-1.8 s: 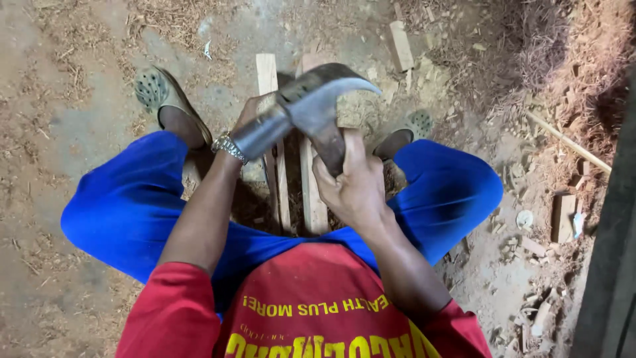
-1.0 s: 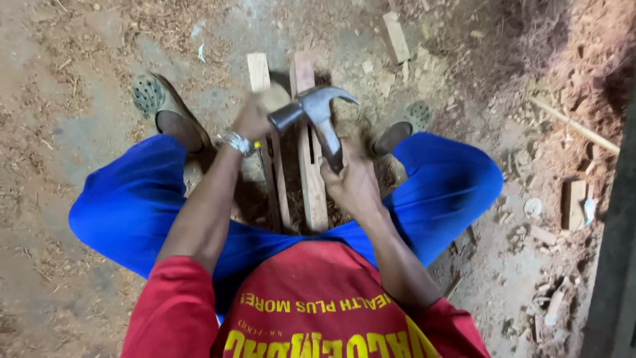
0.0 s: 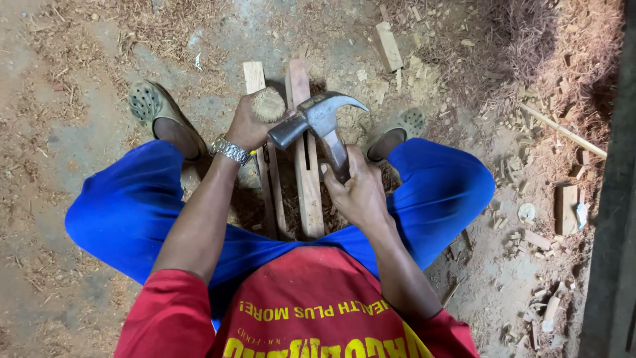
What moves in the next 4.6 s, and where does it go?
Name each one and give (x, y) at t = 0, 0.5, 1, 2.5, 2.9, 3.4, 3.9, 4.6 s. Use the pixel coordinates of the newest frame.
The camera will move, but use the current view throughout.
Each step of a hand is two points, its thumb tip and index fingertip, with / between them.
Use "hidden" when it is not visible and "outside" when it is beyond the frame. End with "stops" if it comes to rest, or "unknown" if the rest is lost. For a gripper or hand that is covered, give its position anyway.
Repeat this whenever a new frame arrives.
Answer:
steel claw hammer: (331, 139) (328, 131) (300, 137) (315, 133) (312, 134) (342, 144) (355, 144) (355, 145)
wooden-handled chisel: (268, 107) (273, 108) hidden hidden (278, 87) (286, 171) (284, 102) (282, 107)
left hand: (293, 120)/(256, 88) (295, 120)/(281, 97) (293, 132)/(291, 107) (304, 130)/(298, 112) (298, 97)/(290, 83) (304, 176)/(299, 157) (308, 121)/(301, 97) (305, 122)/(294, 101)
right hand: (326, 168)/(337, 152) (325, 162)/(338, 148) (317, 166)/(325, 146) (325, 166)/(330, 146) (320, 165)/(327, 151) (330, 169)/(337, 160) (340, 169)/(349, 162) (337, 167)/(348, 159)

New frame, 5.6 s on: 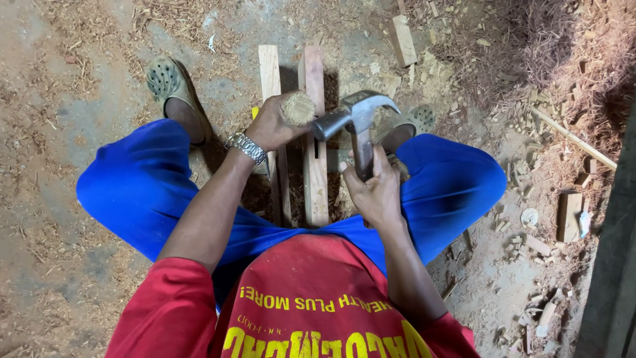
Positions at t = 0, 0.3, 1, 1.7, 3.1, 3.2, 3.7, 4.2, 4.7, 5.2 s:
steel claw hammer: (362, 137) (322, 127) (314, 133) (307, 135) (320, 124) (344, 131) (340, 142) (343, 150) (351, 144) (340, 132)
wooden-handled chisel: (296, 111) hidden hidden hidden (284, 126) (282, 111) (285, 108) (289, 106) (291, 113) (291, 112)
left hand: (315, 131)/(302, 94) (311, 131)/(310, 110) (307, 129)/(307, 110) (302, 124)/(302, 115) (304, 135)/(301, 117) (303, 132)/(293, 108) (318, 140)/(314, 120) (313, 121)/(304, 102) (312, 129)/(283, 97) (313, 133)/(301, 106)
right hand: (346, 164)/(356, 156) (330, 159)/(339, 146) (324, 167)/(338, 146) (322, 171)/(334, 152) (329, 163)/(343, 140) (339, 155)/(360, 133) (337, 173)/(347, 158) (339, 175)/(350, 163) (345, 172)/(355, 162) (335, 161)/(349, 156)

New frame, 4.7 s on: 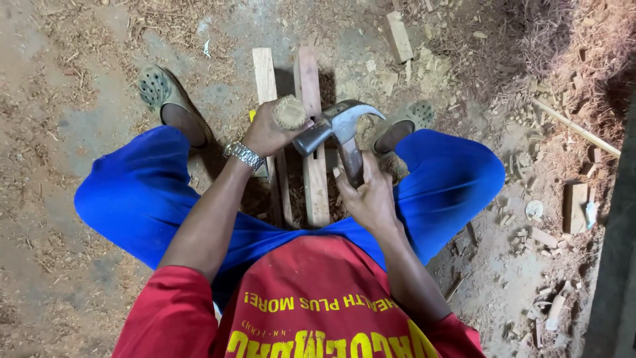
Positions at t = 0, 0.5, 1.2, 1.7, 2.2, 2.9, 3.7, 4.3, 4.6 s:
steel claw hammer: (348, 145) (336, 134) (303, 142) (302, 131) (311, 131) (315, 136) (334, 145) (342, 146) (342, 145)
wooden-handled chisel: (289, 115) (289, 115) hidden hidden hidden hidden hidden (289, 102) (291, 101)
left hand: (310, 131)/(281, 100) (311, 135)/(298, 108) (300, 126)/(302, 111) (295, 125)/(294, 107) (298, 122)/(299, 111) (307, 134)/(296, 110) (313, 129)/(312, 125) (311, 115)/(302, 99) (311, 118)/(287, 96)
right hand: (343, 173)/(352, 163) (332, 163)/(346, 157) (327, 179)/(333, 153) (324, 165)/(334, 141) (329, 165)/(338, 139) (330, 169)/(338, 146) (331, 174)/(345, 164) stops

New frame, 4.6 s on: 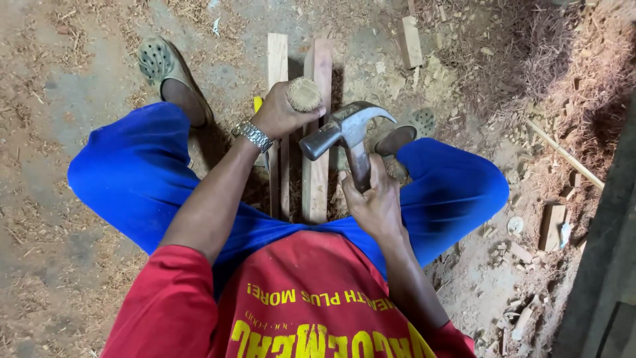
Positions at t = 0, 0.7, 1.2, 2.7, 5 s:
steel claw hammer: (356, 148) (355, 147) (354, 138) (313, 144) (567, 230)
wooden-handled chisel: (303, 97) (302, 101) (309, 107) hidden (213, 101)
yellow-handled narrow chisel: (258, 105) (258, 105) (258, 105) (258, 105) (243, 101)
left hand: (323, 117)/(299, 92) (322, 119)/(303, 96) (328, 129)/(322, 107) (308, 150)/(309, 126) (258, 120)/(239, 104)
right hand: (346, 174)/(361, 167) (345, 170)/(362, 167) (345, 164)/(359, 154) (333, 178)/(339, 159) (528, 215)/(529, 221)

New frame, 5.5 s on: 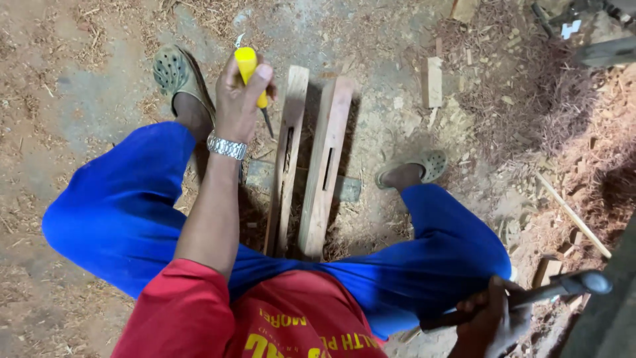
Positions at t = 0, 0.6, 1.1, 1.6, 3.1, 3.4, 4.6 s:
steel claw hammer: (527, 297) (527, 300) (530, 310) (532, 309) (527, 303) (530, 302) (529, 292)
yellow-handled narrow chisel: (253, 82) (287, 114) (293, 107) (304, 87) (303, 108) (299, 111) (300, 115)
left hand: (267, 68)/(265, 64) (314, 115)/(298, 122) (324, 109)/(307, 114) (327, 88)/(318, 95) (326, 108)/(314, 117) stops
right hand: (495, 279)/(498, 286) (495, 284)/(496, 290) (498, 292)/(500, 298) (501, 291)/(502, 298) (502, 283)/(502, 291) (505, 285)/(504, 293) (503, 276)/(502, 284)

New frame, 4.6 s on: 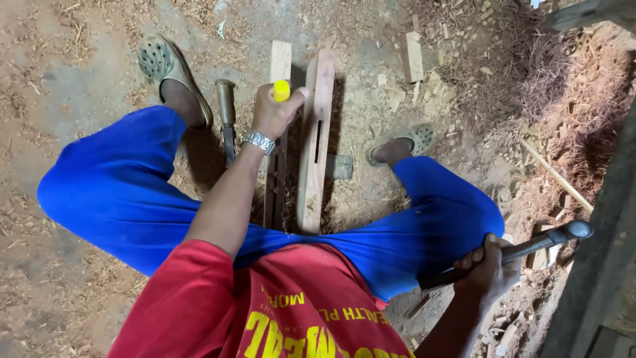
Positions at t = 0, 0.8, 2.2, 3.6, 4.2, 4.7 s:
steel claw hammer: (519, 250) (492, 224) (411, 192) (280, 128) (309, 173) (347, 182)
yellow-handled narrow chisel: (281, 93) (265, 112) (244, 116) hidden (274, 136) (275, 134)
left hand: (305, 88)/(294, 97) (289, 112)/(275, 123) (270, 111)/(261, 122) (271, 123)/(275, 114) (298, 135)/(287, 140) (296, 136)/(289, 133)
right hand: (492, 237)/(493, 245) (457, 226)/(462, 230) (381, 204)/(388, 207) (299, 160)/(303, 136) (302, 175)/(313, 148) (320, 180)/(336, 150)

